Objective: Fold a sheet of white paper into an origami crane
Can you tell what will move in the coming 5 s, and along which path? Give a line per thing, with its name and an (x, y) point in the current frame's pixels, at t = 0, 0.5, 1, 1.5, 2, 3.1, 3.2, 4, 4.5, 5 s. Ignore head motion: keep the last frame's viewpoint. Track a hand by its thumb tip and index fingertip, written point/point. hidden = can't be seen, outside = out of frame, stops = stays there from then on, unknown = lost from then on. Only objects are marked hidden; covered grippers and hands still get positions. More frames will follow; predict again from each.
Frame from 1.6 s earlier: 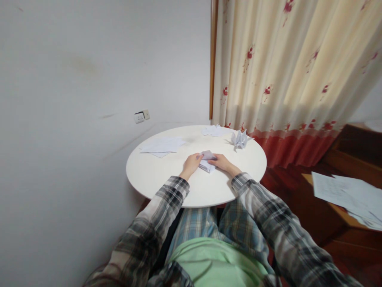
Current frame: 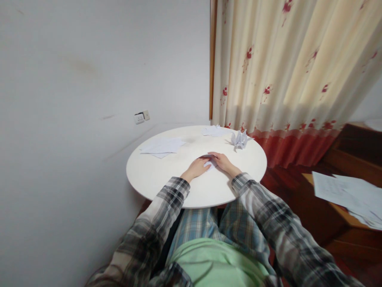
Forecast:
left hand: (210, 165)/(213, 159) (209, 164)/(210, 160) (208, 163)/(207, 160) (207, 163)/(209, 158) (206, 162)/(207, 157) stops
right hand: (212, 156)/(207, 154) (212, 156)/(206, 155) (216, 156)/(213, 151) (216, 157)/(213, 152) (216, 157)/(211, 153) (214, 154)/(212, 153) (213, 154)/(211, 154) (215, 153)/(214, 159) stops

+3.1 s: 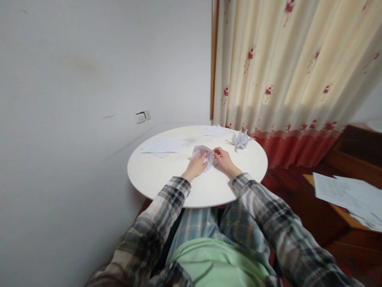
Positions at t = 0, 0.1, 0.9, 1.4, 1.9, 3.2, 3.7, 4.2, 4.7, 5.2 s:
left hand: (207, 162)/(206, 153) (207, 162)/(207, 154) (207, 162)/(208, 154) (208, 162)/(208, 153) (208, 163)/(208, 154) (213, 161)/(209, 162) (208, 160)/(208, 161) (205, 162)/(207, 153) (206, 163)/(208, 159) (208, 164)/(210, 162)
right hand: (214, 154)/(212, 153) (214, 154)/(212, 154) (215, 153)/(215, 159) (212, 156)/(212, 160) (211, 155)/(213, 160) (211, 155)/(215, 160) (216, 156)/(213, 155) (217, 160)/(206, 157) stops

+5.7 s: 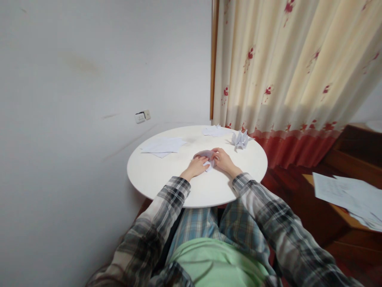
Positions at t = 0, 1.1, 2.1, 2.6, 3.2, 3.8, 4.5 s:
right hand: (217, 159)/(211, 161) (214, 158)/(211, 158) (211, 161)/(207, 159) (211, 161)/(213, 144) (209, 164)/(206, 156) stops

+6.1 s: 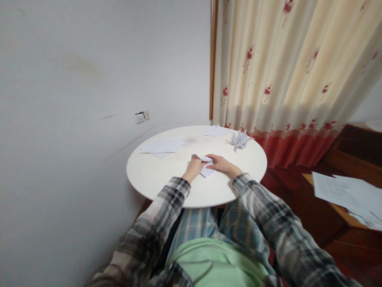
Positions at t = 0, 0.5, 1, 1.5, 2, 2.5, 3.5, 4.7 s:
left hand: (206, 162)/(207, 159) (208, 162)/(208, 160) (207, 163)/(207, 161) (210, 160)/(207, 162) (206, 154)/(206, 155) (206, 152)/(207, 153) (205, 151)/(204, 145) (209, 154)/(208, 151)
right hand: (207, 168)/(204, 158) (207, 168)/(204, 158) (208, 166)/(205, 158) (208, 164)/(208, 162) (208, 166)/(207, 161) (209, 166)/(206, 162) (208, 165)/(207, 163) (209, 163)/(214, 165)

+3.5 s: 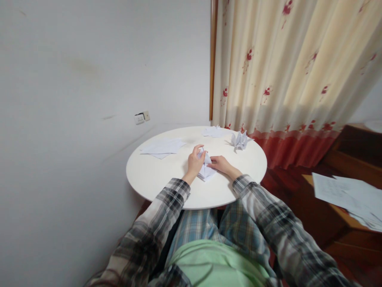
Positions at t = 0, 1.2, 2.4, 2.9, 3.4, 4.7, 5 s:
left hand: (205, 152)/(203, 146) (208, 154)/(208, 152) (210, 159)/(209, 165) (208, 165)/(213, 163) (208, 166)/(213, 165) (209, 163)/(208, 161) (211, 165)/(210, 162)
right hand: (208, 166)/(207, 164) (209, 164)/(214, 166) (214, 161)/(215, 162) (215, 159)/(211, 158) (214, 160)/(212, 160) (207, 169)/(209, 153) (206, 171)/(206, 155)

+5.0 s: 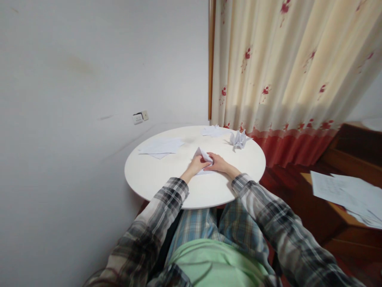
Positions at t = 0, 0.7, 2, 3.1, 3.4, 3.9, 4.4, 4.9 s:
right hand: (205, 170)/(205, 154) (206, 165)/(206, 157) (204, 168)/(204, 157) (204, 166)/(203, 159) (204, 166)/(203, 159) (206, 163)/(204, 160) (213, 160)/(209, 157) (213, 160)/(211, 158)

